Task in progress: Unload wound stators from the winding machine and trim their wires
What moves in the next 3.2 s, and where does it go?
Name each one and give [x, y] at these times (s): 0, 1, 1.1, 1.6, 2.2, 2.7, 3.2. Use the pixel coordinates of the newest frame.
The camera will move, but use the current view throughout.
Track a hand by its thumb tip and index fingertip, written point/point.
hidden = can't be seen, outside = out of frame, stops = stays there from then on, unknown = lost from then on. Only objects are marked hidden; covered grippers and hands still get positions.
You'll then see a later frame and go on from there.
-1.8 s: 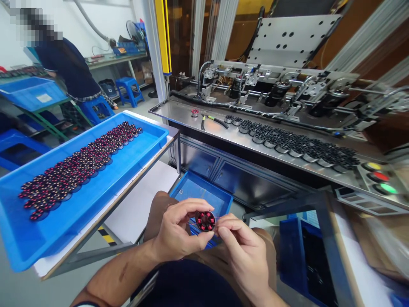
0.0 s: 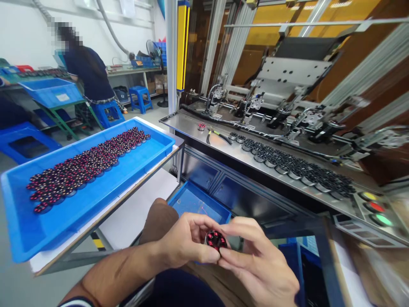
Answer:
red-wound stator: [215, 242] [217, 231] [218, 226] [217, 238] [216, 233] [217, 235] [224, 237]
left hand: [223, 265]/[225, 237] [209, 233]/[223, 226] [207, 228]/[223, 220] [202, 239]/[210, 215] [221, 256]/[218, 228] [215, 243]/[221, 226] [218, 241]/[226, 237]
right hand: [223, 254]/[218, 256] [233, 234]/[227, 240] [233, 233]/[227, 240] [235, 236]/[228, 246] [229, 229]/[225, 246] [223, 226]/[220, 245] [240, 239]/[234, 243]

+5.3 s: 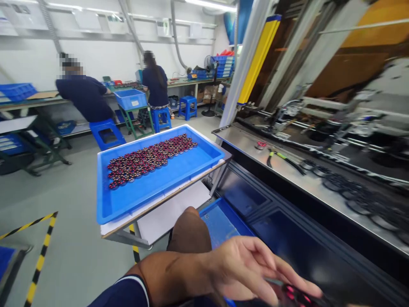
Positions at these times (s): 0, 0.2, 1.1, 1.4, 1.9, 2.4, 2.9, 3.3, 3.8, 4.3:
red-wound stator: [297, 296] outside outside outside [323, 290] [331, 290] [332, 303] [330, 300] [315, 296] outside
left hand: [276, 304]/[277, 268] [286, 260]/outside outside/[299, 262] [294, 258]/outside outside/[300, 269] outside/[305, 272] outside/[331, 285] outside/[345, 292] outside/[334, 296] outside

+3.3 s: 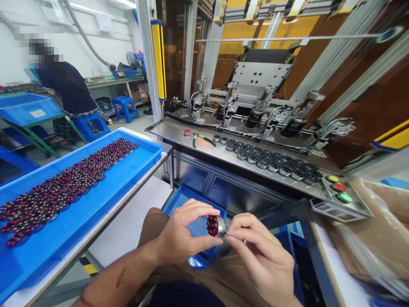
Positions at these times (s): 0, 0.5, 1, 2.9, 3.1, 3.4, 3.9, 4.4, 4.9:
red-wound stator: [216, 226] [210, 228] [211, 248] [150, 201] [160, 207] [189, 216] [198, 231] [196, 233] [197, 236]
green and black wire cutters: [199, 138] [199, 138] [199, 138] [210, 136] [217, 178] [222, 256] [213, 261] stops
left hand: [222, 241]/[222, 216] [214, 240]/[216, 222] [208, 253]/[221, 242] [151, 211]/[148, 196] [163, 221]/[163, 210] [191, 228]/[192, 216] [201, 245]/[201, 230] [198, 247]/[199, 231] [199, 251]/[203, 235]
right hand: [232, 236]/[229, 240] [242, 228]/[241, 239] [228, 233]/[226, 246] [211, 132]/[204, 139] [225, 178]/[210, 174] [214, 275]/[216, 238] [210, 285]/[206, 247] [214, 274]/[205, 245] [219, 272]/[206, 241]

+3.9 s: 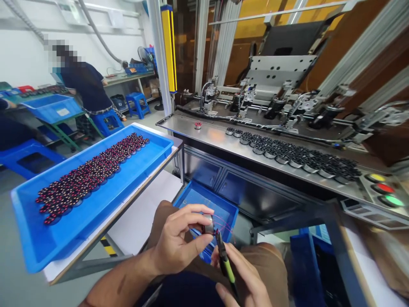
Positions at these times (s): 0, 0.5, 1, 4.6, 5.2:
red-wound stator: [208, 225] [206, 226] [208, 229] [205, 227] [135, 206]
green and black wire cutters: [224, 256] [223, 251] [225, 253] hidden [213, 127]
left hand: [211, 238]/[212, 223] [209, 240]/[210, 224] [210, 245]/[214, 229] [197, 230]/[208, 226] [133, 212]/[133, 194]
right hand: [220, 278]/[217, 241] [224, 268]/[216, 239] [231, 267]/[217, 235] unknown

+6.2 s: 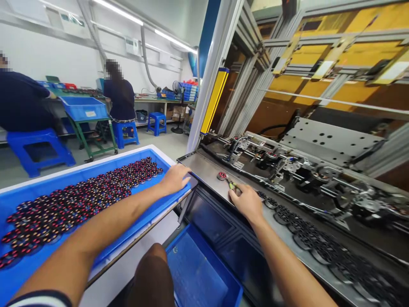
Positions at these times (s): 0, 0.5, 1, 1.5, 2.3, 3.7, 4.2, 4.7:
red-wound stator: [222, 176] [220, 176] [221, 274] hidden outside outside outside outside
left hand: [188, 177]/[189, 173] [223, 170]/[221, 165] [230, 289]/[230, 264] unknown
right hand: [230, 188]/[233, 185] [230, 188]/[234, 184] [249, 235]/[236, 230] unknown

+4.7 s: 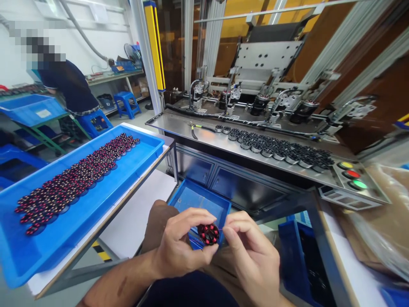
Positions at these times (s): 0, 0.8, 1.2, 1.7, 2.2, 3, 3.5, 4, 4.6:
red-wound stator: [208, 233] [207, 232] [204, 231] [206, 232] [214, 241] [214, 233] [215, 224] [216, 241] [216, 235]
left hand: [215, 244]/[216, 220] [213, 242]/[214, 218] [208, 242]/[213, 219] [211, 245]/[215, 218] [223, 268]/[225, 236] [226, 255]/[213, 216] [205, 234]/[217, 221] [211, 250]/[214, 229] [224, 255]/[214, 222]
right hand: [226, 224]/[224, 235] [220, 230]/[218, 239] [225, 235]/[221, 237] [223, 247]/[219, 248] [223, 260]/[214, 257] [229, 233]/[223, 241] [232, 226]/[226, 235] [234, 238]/[226, 247] [225, 225]/[223, 241]

